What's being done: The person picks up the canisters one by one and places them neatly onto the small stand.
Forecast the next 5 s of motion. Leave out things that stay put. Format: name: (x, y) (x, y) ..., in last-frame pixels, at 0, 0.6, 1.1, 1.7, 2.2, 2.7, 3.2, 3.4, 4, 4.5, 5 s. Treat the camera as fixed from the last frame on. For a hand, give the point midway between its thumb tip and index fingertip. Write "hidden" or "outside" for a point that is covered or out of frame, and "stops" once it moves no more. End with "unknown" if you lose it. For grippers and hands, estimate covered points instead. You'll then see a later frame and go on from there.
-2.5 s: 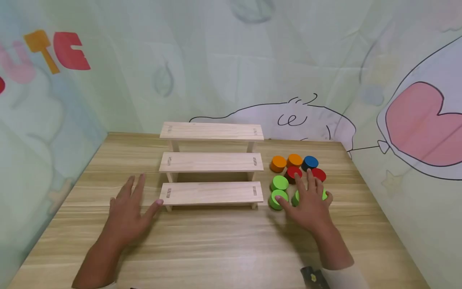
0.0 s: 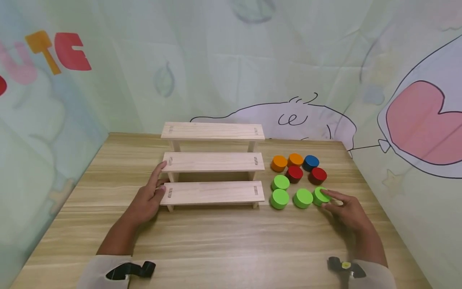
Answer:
green round canister: (321, 196) (322, 195) (326, 189) (317, 169) (293, 146) (253, 119) (223, 100) (216, 98) (188, 109) (181, 120) (179, 123)
right hand: (310, 197) (312, 195) (317, 188) (309, 172) (284, 148) (244, 121) (215, 103) (209, 101) (180, 110) (174, 119) (171, 122)

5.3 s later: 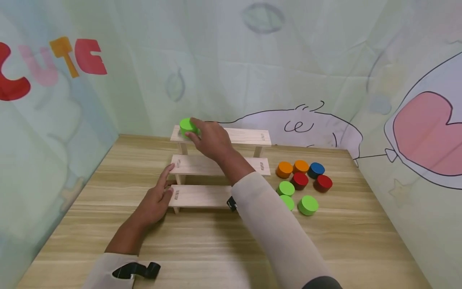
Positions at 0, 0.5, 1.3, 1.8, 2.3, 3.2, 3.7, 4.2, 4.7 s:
right hand: (181, 127) (185, 126) (209, 139) (237, 154) (267, 168) (294, 190) (302, 194) (300, 201) (299, 204)

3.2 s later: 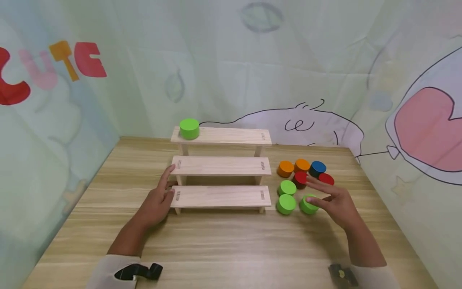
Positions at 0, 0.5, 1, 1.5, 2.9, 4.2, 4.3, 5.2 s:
green round canister: (309, 205) (309, 205) (310, 203) (310, 203) (312, 199) (312, 179) (310, 179) (277, 139)
right hand: (295, 189) (303, 193) (301, 200) (301, 203) (303, 198) (306, 182) (304, 181) (270, 141)

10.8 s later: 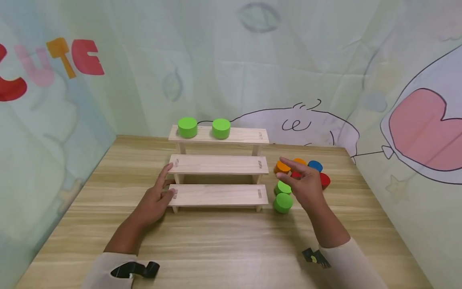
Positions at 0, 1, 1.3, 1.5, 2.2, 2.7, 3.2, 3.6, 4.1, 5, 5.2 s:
green round canister: (284, 203) (284, 203) (282, 203) (283, 203) (282, 202) (282, 203) (282, 202) (283, 198) (284, 190) (288, 167) (287, 159)
right hand: (269, 165) (275, 194) (274, 200) (273, 201) (274, 204) (273, 204) (272, 203) (275, 196) (276, 188) (280, 167) (279, 159)

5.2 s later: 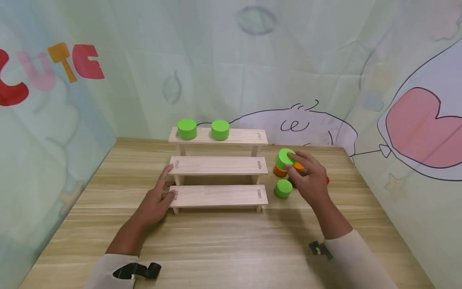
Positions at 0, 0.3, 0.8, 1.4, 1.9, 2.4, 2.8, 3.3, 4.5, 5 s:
green round canister: (285, 159) (281, 149) (271, 133) (260, 130) (256, 130) stops
right hand: (277, 159) (272, 149) (265, 132) (253, 129) (249, 128) (248, 128) (249, 128) (252, 130) (267, 153) (276, 164)

